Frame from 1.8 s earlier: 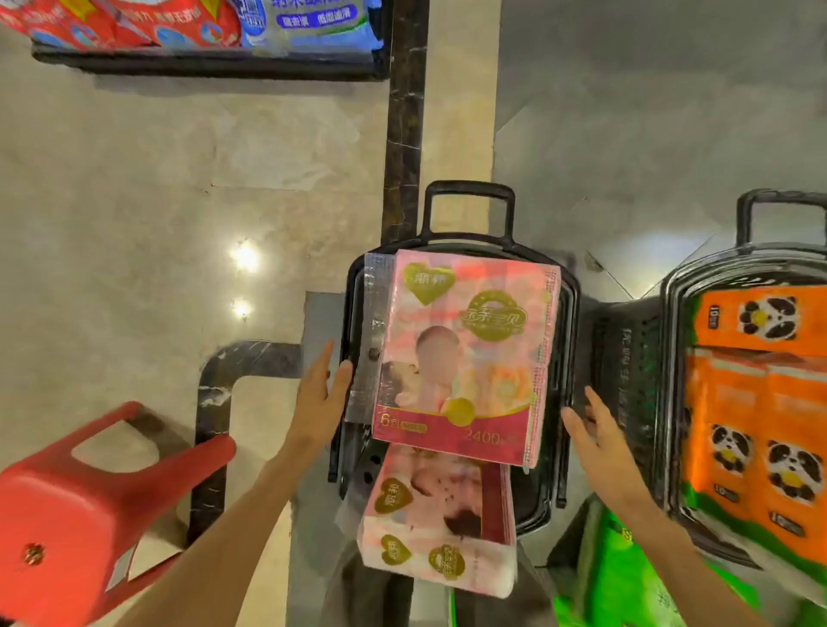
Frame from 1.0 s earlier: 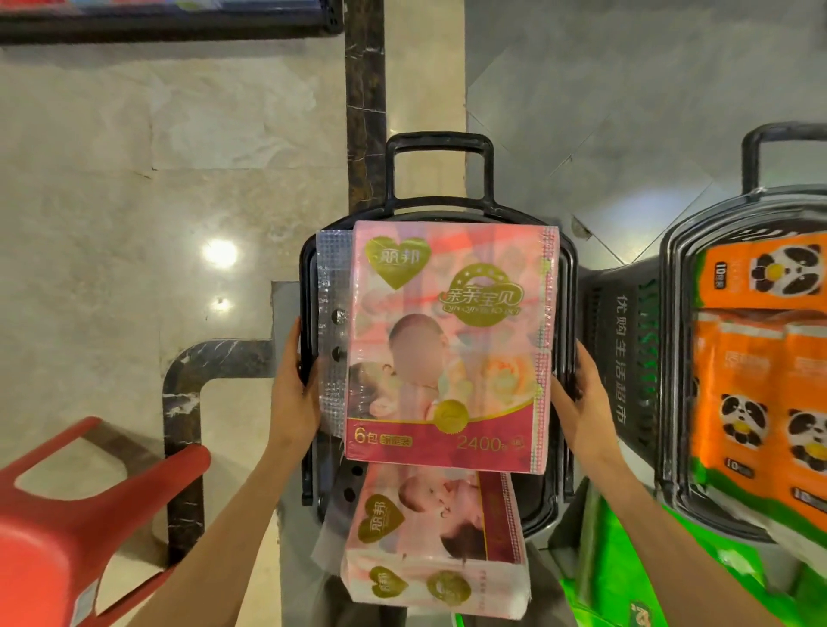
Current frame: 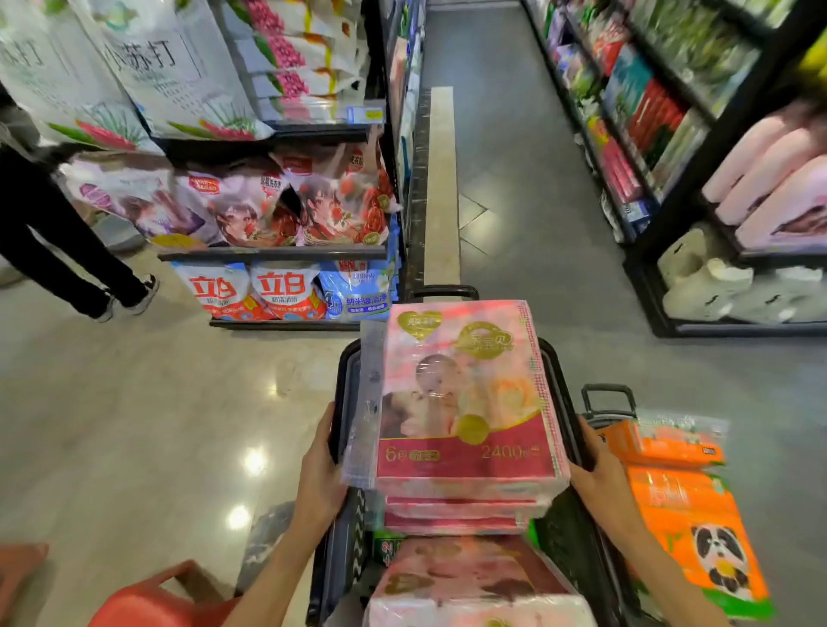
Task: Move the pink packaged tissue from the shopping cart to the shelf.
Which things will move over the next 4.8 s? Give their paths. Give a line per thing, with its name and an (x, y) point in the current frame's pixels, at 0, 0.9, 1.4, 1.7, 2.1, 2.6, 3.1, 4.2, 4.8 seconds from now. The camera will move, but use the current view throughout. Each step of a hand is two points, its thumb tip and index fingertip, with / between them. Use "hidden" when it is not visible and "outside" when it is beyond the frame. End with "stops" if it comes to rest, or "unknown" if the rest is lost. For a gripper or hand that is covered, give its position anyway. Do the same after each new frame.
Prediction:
black shopping basket with pink tissue packs: (465, 485) (501, 371) (489, 260) (510, 212) (542, 146) (548, 91) (538, 58) (483, 23) (481, 56)
left hand: (368, 437)/(340, 405) (405, 359)/(386, 319) (414, 246)/(400, 216) (441, 196)/(431, 168) (483, 136)/(470, 116) (506, 74)/(488, 67) (499, 46)/(486, 38) (475, 18)/(459, 21) (482, 49)/(470, 48)
right hand: (549, 455)/(571, 412) (572, 368)/(599, 318) (558, 263)/(580, 222) (567, 210)/(591, 182) (593, 143)/(610, 118) (592, 82)/(606, 66) (577, 48)/(584, 31) (496, 6)/outside (483, 37)/(470, 39)

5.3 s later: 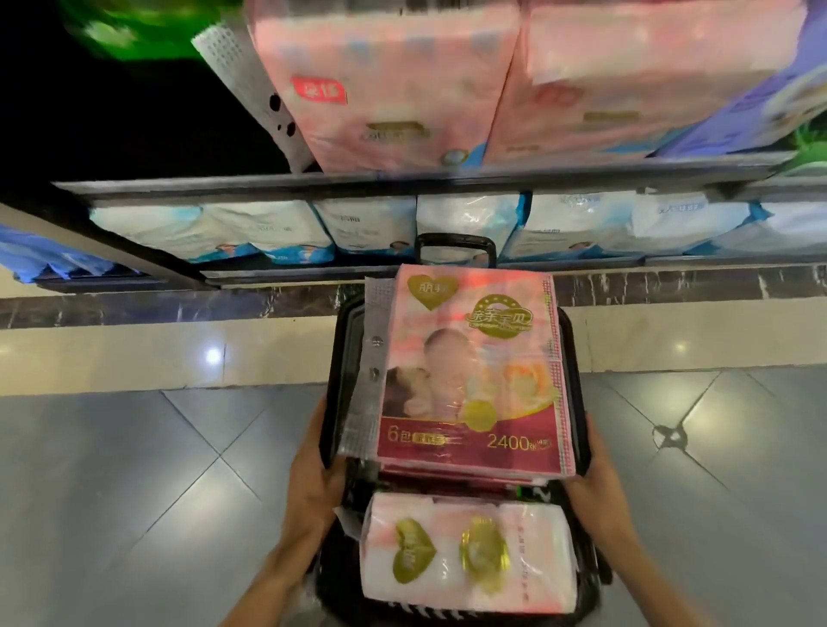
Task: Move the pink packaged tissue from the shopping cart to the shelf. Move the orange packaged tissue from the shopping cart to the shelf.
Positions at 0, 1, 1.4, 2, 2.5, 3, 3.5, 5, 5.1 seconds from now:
black shopping basket with pink tissue packs: (459, 452) (448, 418) (447, 397) stops
left hand: (358, 443)/(340, 390) (366, 412)/(337, 375) (331, 438)/(314, 398) outside/(219, 533) unknown
right hand: (540, 454)/(562, 411) (503, 419)/(532, 377) (527, 459)/(552, 395) (516, 591)/(506, 430) unknown

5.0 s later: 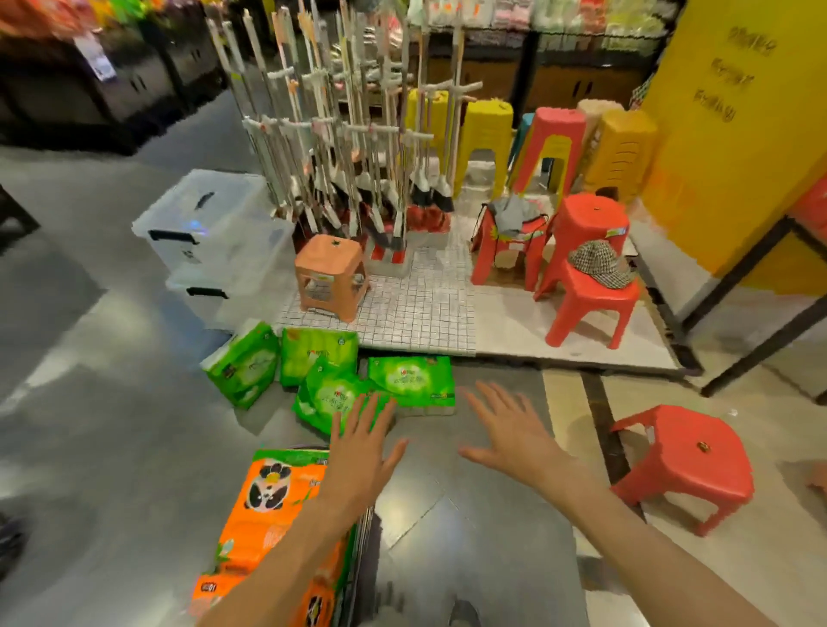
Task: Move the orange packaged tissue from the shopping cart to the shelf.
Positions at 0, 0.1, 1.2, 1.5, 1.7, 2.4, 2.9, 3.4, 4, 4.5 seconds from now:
stacked black shopping baskets with orange tissue packs: (304, 569) (304, 569) (304, 569) (304, 569) (304, 569) (304, 569) (304, 569) (304, 569) (307, 545) (309, 549)
orange panda tissue pack: (274, 511) (274, 511) (274, 511) (274, 511) (274, 511) (274, 511) (288, 503) (300, 507) (311, 496) (314, 493)
left hand: (404, 434)/(391, 398) (399, 400)/(382, 374) (263, 384)/(236, 423) (275, 438)/(254, 483) (280, 459)/(266, 508) (250, 517)/(263, 556) (280, 516)/(301, 559) (302, 516)/(320, 563) (343, 556)/(359, 580) (343, 553)/(358, 580)
right hand: (456, 447)/(464, 382) (449, 410)/(448, 350) (285, 336)/(227, 354) (273, 381)/(216, 415) (264, 412)/(209, 443) (197, 491)/(170, 528) (249, 500)/(226, 532) (270, 506)/(239, 540) (235, 527)/(225, 543) (239, 531)/(223, 551)

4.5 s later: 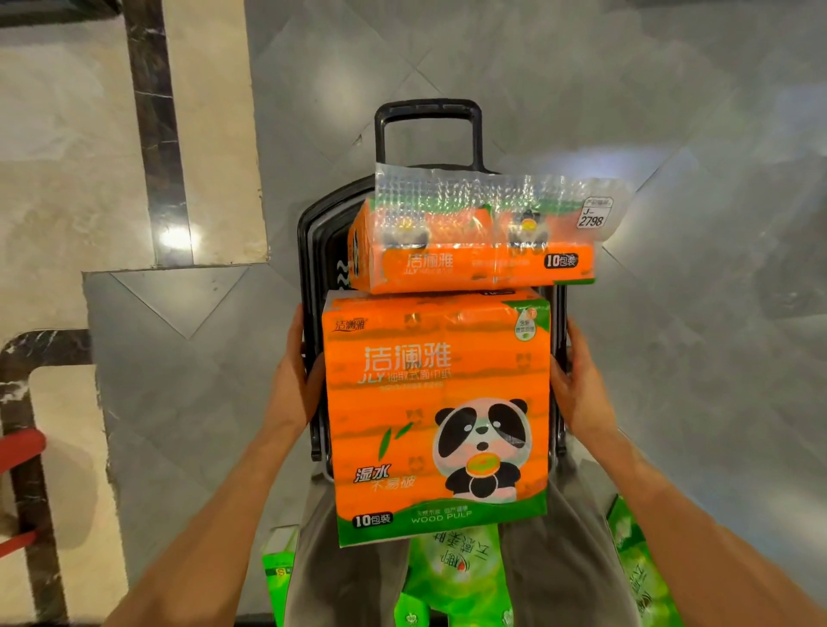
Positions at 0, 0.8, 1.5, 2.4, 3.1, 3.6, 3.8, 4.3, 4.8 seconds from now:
stacked black shopping baskets with orange tissue packs: (433, 330) (465, 390) hidden hidden hidden hidden hidden hidden hidden
orange panda tissue pack: (437, 416) (480, 453) hidden hidden hidden hidden hidden hidden outside
left hand: (334, 345)/(305, 308) (240, 458)/(171, 366) unknown
right hand: (543, 352)/(561, 318) (701, 408)/(728, 326) unknown

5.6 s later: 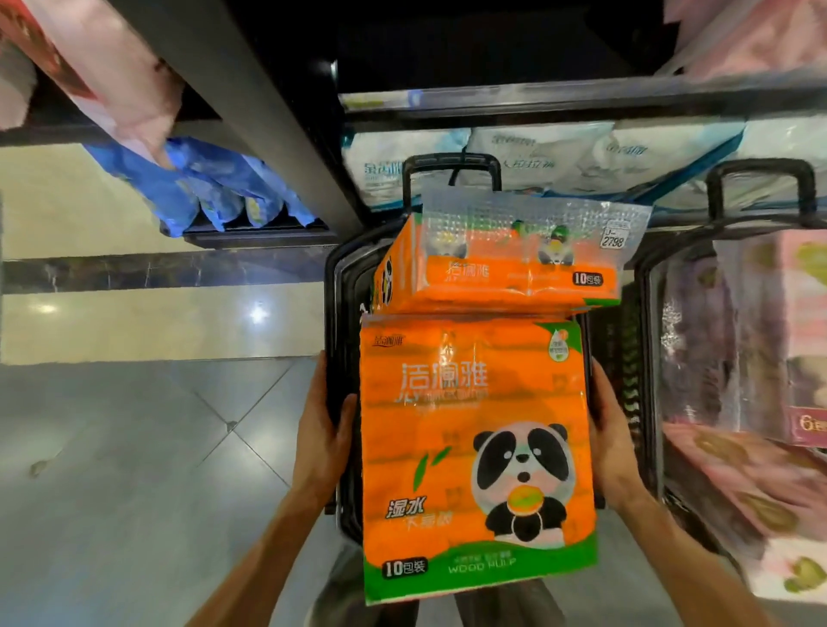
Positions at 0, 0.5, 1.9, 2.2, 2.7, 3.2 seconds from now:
stacked black shopping baskets with orange tissue packs: (459, 388) (455, 378) (490, 437) stops
orange panda tissue pack: (476, 455) (471, 449) (480, 465) (485, 482) (650, 569) hidden
left hand: (356, 397)/(326, 352) (362, 395)/(331, 354) (420, 463)/(387, 409) (418, 477)/(391, 421) (427, 464)/(378, 340) unknown
right hand: (571, 397)/(591, 359) (564, 384)/(582, 351) (524, 440)/(529, 392) (532, 450)/(536, 413) (760, 472)/(706, 349) unknown

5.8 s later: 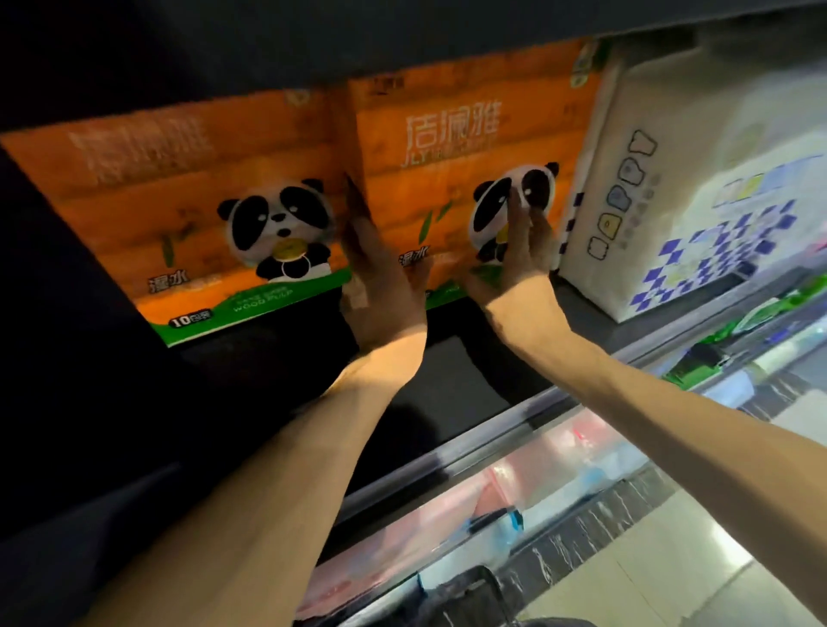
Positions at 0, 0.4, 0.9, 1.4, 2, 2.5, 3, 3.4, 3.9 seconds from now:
orange panda tissue pack: (472, 175) (475, 199) (457, 207) (457, 207) hidden hidden hidden hidden hidden
left hand: (424, 259)/(346, 223) (417, 270)/(348, 217) (222, 430)/(168, 332) outside outside outside outside outside unknown
right hand: (456, 269)/(507, 193) (461, 286)/(511, 189) (324, 412)/(362, 307) outside outside outside outside outside outside

